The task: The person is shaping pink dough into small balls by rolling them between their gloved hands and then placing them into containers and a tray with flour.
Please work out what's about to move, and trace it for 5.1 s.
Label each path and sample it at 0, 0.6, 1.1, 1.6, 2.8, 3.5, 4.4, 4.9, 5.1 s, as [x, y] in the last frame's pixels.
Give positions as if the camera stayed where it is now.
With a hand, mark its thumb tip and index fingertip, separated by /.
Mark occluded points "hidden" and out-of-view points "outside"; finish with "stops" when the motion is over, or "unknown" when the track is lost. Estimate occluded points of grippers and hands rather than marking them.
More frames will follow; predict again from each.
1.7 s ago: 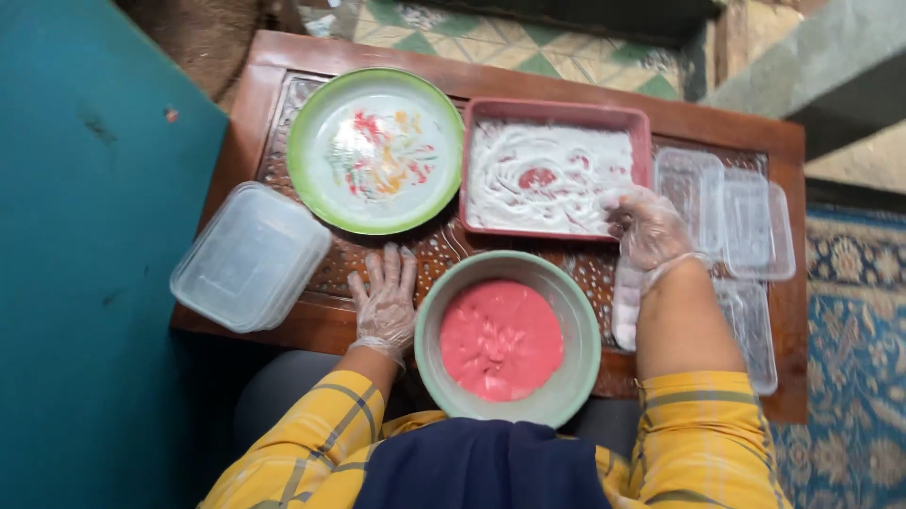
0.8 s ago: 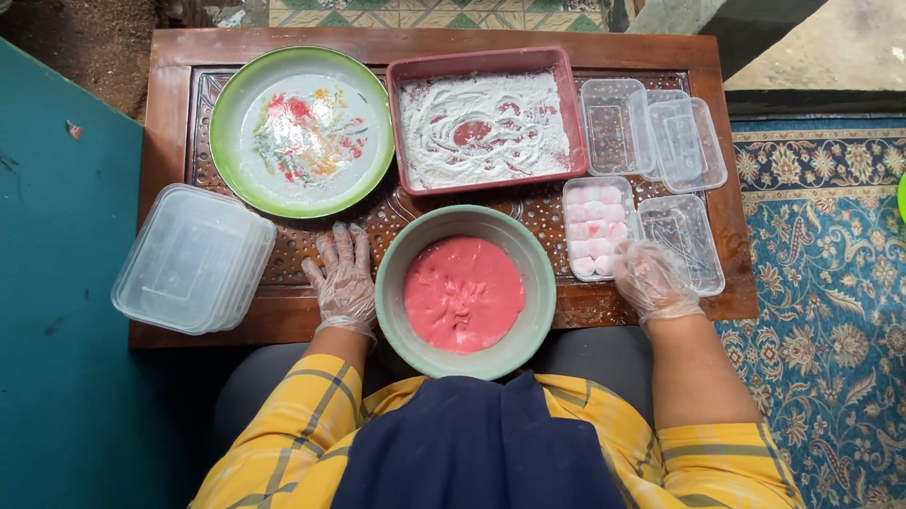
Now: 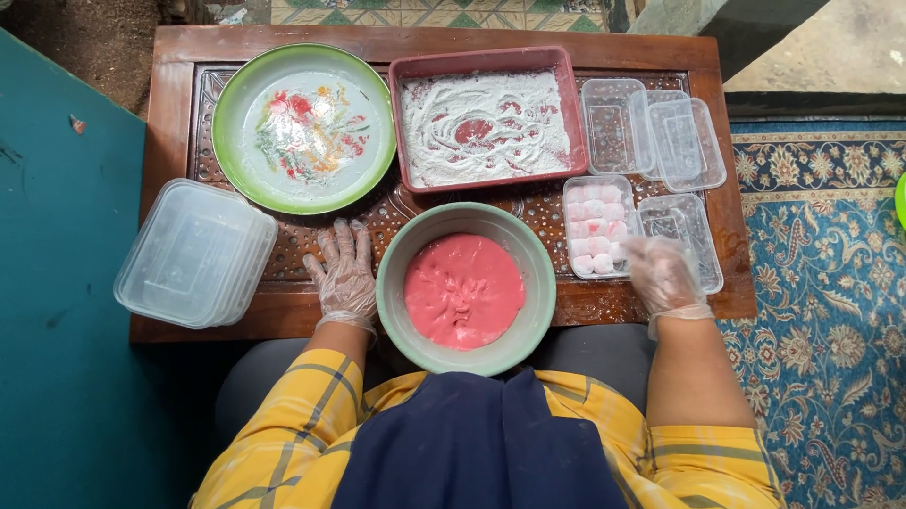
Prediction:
piece of pink dough: hidden hidden [452, 297] hidden [519, 266] [466, 352] [505, 379] [492, 383] [486, 385]
left hand: [387, 269]/[360, 230] [356, 269]/[340, 234] [446, 329]/[442, 301] [453, 338]/[440, 280] [480, 311]/[474, 317] [468, 321]/[473, 322] [479, 394]/[484, 406] [498, 390]/[504, 378] [487, 388]/[490, 403]
right hand: [628, 244]/[618, 245] [459, 326]/[463, 303] [460, 303]/[458, 300] [455, 317]/[446, 312] [533, 286]/[527, 270] [462, 371]/[461, 357] [525, 366]/[529, 364] [467, 421]/[458, 387] [474, 407]/[468, 403]

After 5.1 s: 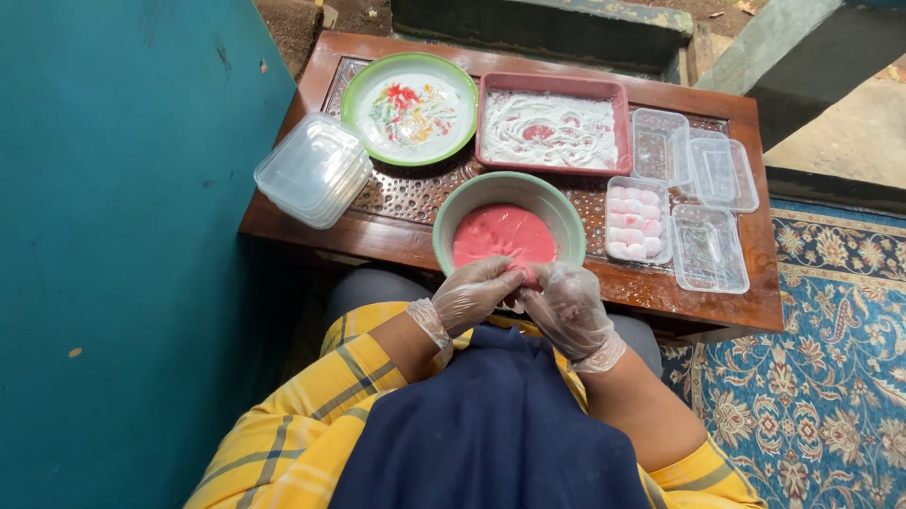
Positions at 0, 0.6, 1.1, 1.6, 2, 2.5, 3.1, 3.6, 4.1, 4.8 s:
piece of pink dough: [525, 273] [552, 272] [524, 291] [547, 275] [507, 298] [546, 283] [511, 289] [558, 292] [503, 289] [551, 305]
left hand: [526, 274]/[526, 290] [501, 255]/[514, 272] [519, 277]/[513, 303] [504, 262]/[524, 288] [516, 294]/[513, 302] [502, 282]/[502, 287] [513, 291]/[513, 298] [498, 287]/[501, 286] [524, 294]/[521, 319] [512, 301]/[514, 297]
right hand: [511, 294]/[507, 285] [588, 275]/[591, 270] [520, 294]/[515, 286] [570, 279]/[570, 265] [507, 303]/[503, 281] [573, 294]/[570, 278] [512, 310]/[507, 293] [610, 307]/[601, 286] [500, 320]/[501, 280] [575, 318]/[585, 298]

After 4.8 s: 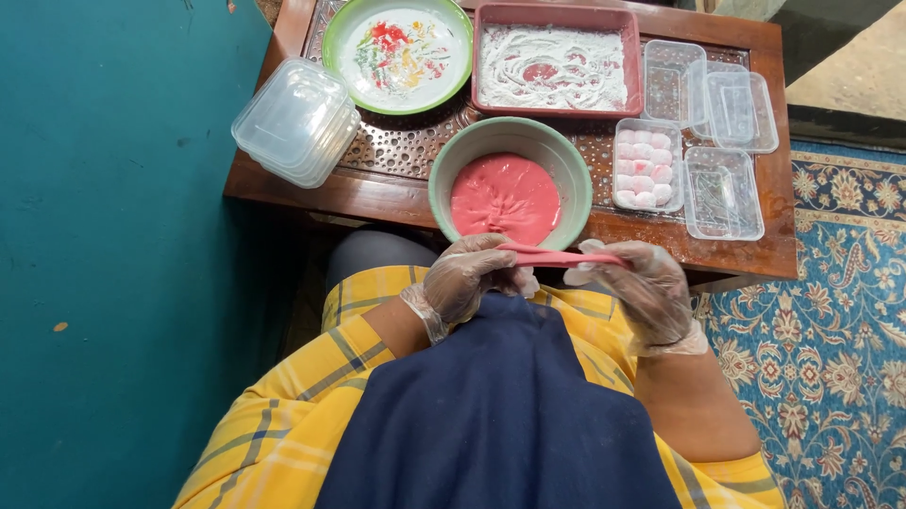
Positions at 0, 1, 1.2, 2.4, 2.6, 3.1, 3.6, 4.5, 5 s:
piece of pink dough: [556, 257] [542, 257] [560, 252] [567, 251] [516, 256] [530, 257] [556, 232] [555, 235] [529, 236]
left hand: [515, 255]/[517, 251] [505, 242]/[509, 256] [497, 235]/[506, 251] [500, 253]/[510, 266] [506, 256]/[526, 267] [519, 250]/[521, 259] [507, 244]/[519, 236] [513, 232]/[521, 242] [515, 236]/[526, 235]
right hand: [582, 270]/[593, 249] [570, 266]/[568, 254] [598, 261]/[610, 247] [598, 262]/[609, 245] [508, 272]/[511, 230] [543, 267]/[538, 251] [609, 231]/[600, 215] [579, 244]/[584, 216] [568, 229]/[558, 200]

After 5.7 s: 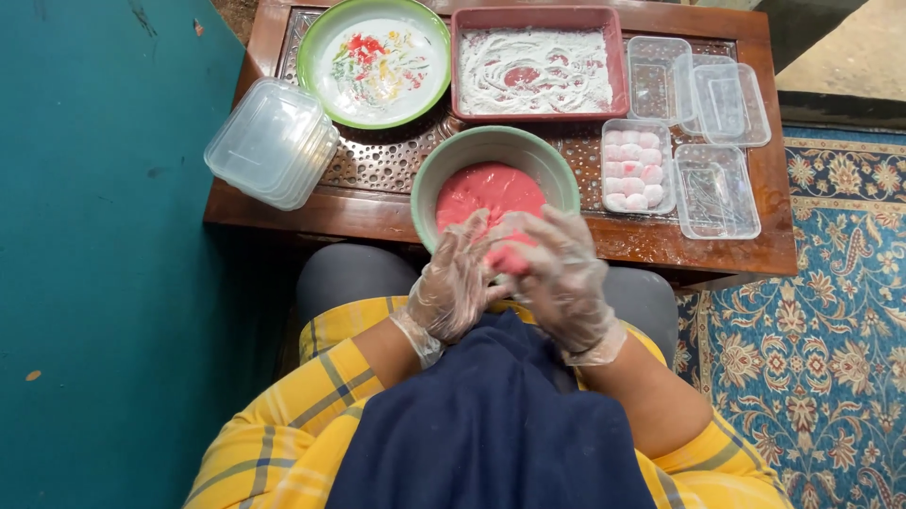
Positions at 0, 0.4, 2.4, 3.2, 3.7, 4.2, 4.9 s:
piece of pink dough: [507, 259] [476, 264] hidden hidden hidden [501, 258] [504, 260]
left hand: [454, 230]/[486, 211] [483, 222]/[485, 205] [538, 320]/[524, 281] [492, 232]/[495, 180] [485, 238]/[512, 214] [504, 268]/[505, 205] [529, 281]/[530, 256]
right hand: [504, 269]/[499, 249] [494, 290]/[501, 223] [495, 201]/[480, 152] [473, 267]/[471, 186] [491, 259]/[478, 174] [478, 275]/[474, 187] [426, 285]/[421, 183]

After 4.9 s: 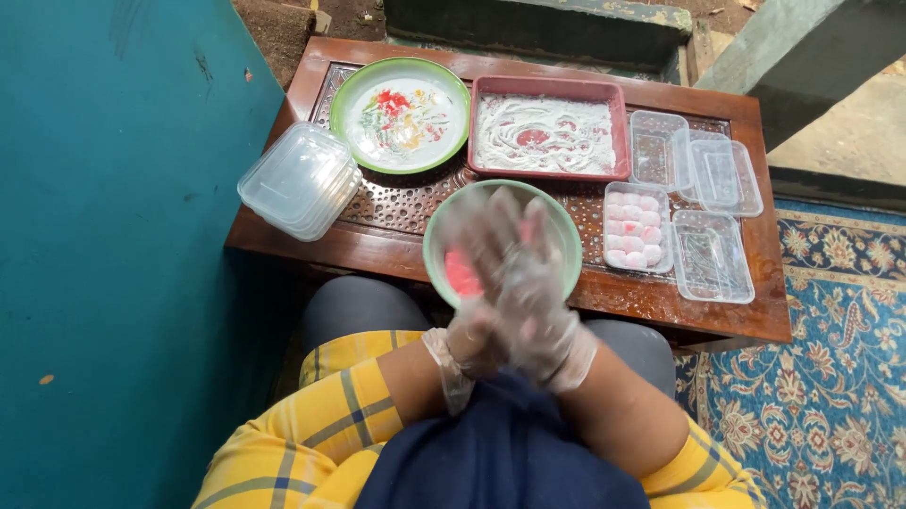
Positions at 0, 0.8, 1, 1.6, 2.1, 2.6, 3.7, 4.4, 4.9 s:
piece of pink dough: [519, 304] [523, 307] hidden hidden hidden [548, 296] hidden [697, 262] [769, 188]
clear container of floured dough balls: [637, 228] [637, 228] [637, 228] [637, 228] [637, 228] [637, 228] [625, 253] [635, 269] [704, 249]
flour-coated dough ball: [636, 260] [636, 260] [636, 260] [636, 260] [636, 260] [636, 260] [641, 288] [672, 267] [744, 220]
left hand: [542, 325]/[545, 302] [523, 298]/[535, 270] [521, 310]/[531, 274] [532, 306]/[559, 293] [506, 310]/[509, 295] [558, 297]/[549, 229] [584, 280]/[589, 254] [618, 240]/[647, 228] [672, 230]/[686, 228]
right hand: [449, 320]/[454, 229] [493, 304]/[494, 239] [520, 263]/[508, 216] [515, 312]/[491, 243] [466, 312]/[465, 233] [515, 280]/[510, 257] [670, 300]/[678, 291] [673, 259]/[693, 263] [749, 186]/[749, 180]

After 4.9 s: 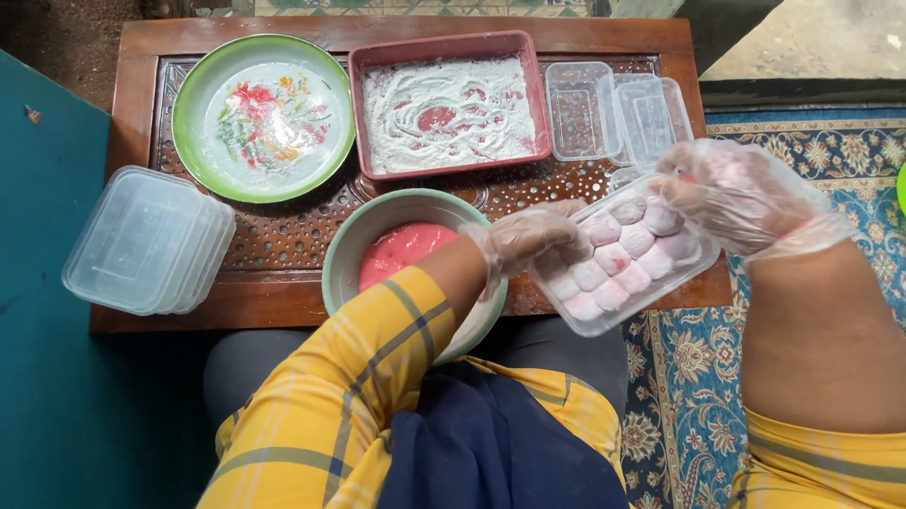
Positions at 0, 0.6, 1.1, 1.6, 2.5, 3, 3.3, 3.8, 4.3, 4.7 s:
piece of pink dough: [687, 177] [610, 275] [583, 255] [575, 241] [561, 216] [461, 122] [418, 130] [445, 113] [434, 109] [438, 113]
clear container of floured dough balls: [623, 254] [559, 299] [539, 313] [534, 324] [521, 332] [374, 298] [376, 275] [384, 261] [381, 258] [380, 255]
flour-coated dough ball: [662, 216] hidden hidden hidden [529, 275] [379, 244] [381, 227] [390, 217] stops
left hand: [584, 243]/[601, 232] [537, 299]/[542, 287] [546, 305]/[539, 286] [541, 311]/[537, 297] [505, 323]/[511, 301] [370, 302]/[383, 281] [371, 285]/[385, 263] [379, 276]/[390, 257] stops
right hand: [664, 179]/[666, 162] [549, 269]/[531, 260] [549, 255]/[540, 232] [548, 280]/[510, 246] [573, 196]/[553, 194] [475, 128]/[465, 76] [450, 110]/[444, 104] [441, 133]/[450, 117] [421, 127]/[431, 88] [430, 136]/[435, 111]

